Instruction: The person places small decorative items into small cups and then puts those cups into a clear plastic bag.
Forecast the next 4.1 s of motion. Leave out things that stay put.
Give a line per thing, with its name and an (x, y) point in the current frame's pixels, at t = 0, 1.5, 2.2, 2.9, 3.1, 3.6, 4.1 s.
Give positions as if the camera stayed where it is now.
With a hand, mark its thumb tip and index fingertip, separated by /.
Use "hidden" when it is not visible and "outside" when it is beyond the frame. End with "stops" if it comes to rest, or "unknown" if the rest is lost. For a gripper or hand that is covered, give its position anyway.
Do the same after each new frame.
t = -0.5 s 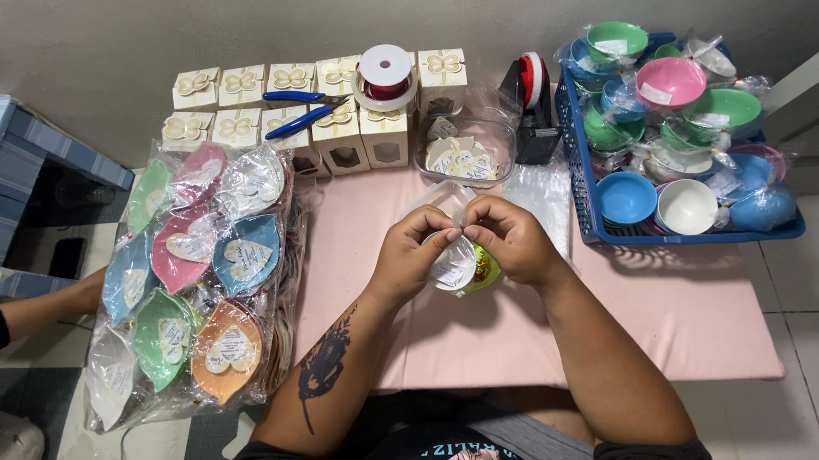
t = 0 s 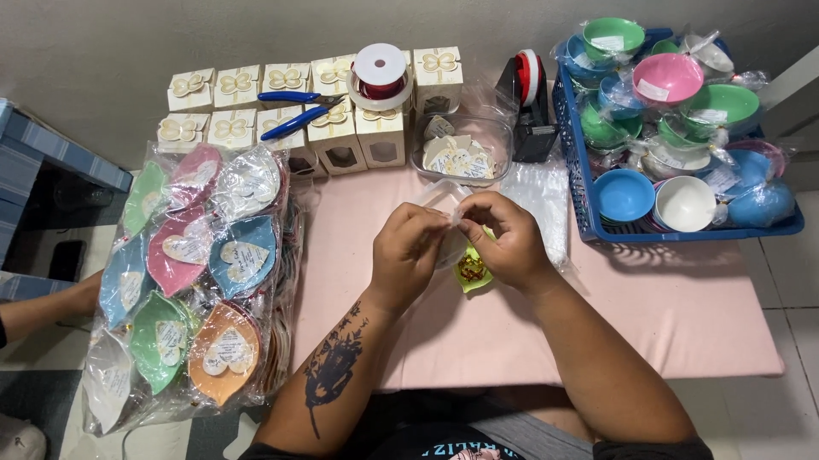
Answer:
left hand: (444, 226)/(448, 225) (451, 231)/(451, 222) (442, 222)/(444, 214) (435, 218)/(435, 205) (427, 213)/(435, 210) (425, 211)/(439, 211) (422, 213)/(441, 218)
right hand: (460, 220)/(457, 212) (457, 229)/(456, 232) (465, 215)/(461, 216) (469, 210)/(465, 215) (465, 216)/(467, 219) (468, 225)/(467, 221) (476, 232)/(469, 212)

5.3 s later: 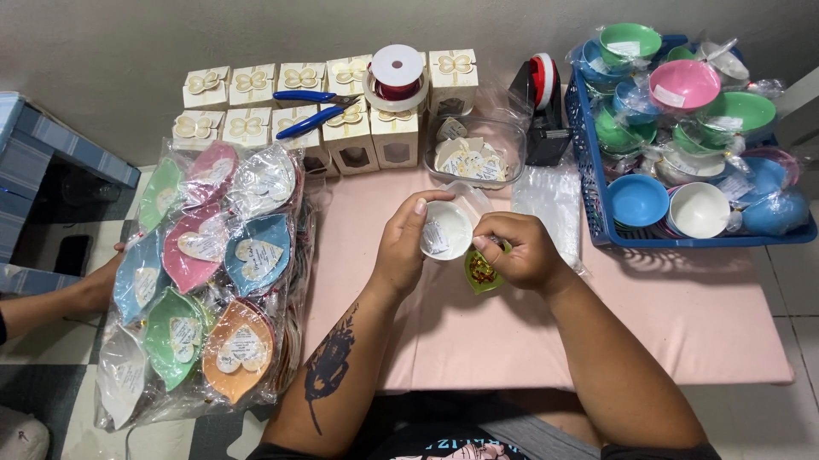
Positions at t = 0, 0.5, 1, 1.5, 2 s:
small white cup in clear plastic bag: (444, 230) (448, 228) (448, 220) (442, 220) (509, 176)
left hand: (416, 200)/(443, 193) (427, 198)/(462, 198) (433, 204)/(434, 180) (419, 207)/(432, 200) (441, 233)/(437, 196)
right hand: (476, 233)/(473, 247) (477, 240)/(483, 254) (480, 236)/(482, 251) (481, 222)/(476, 225) (547, 186)/(549, 182)

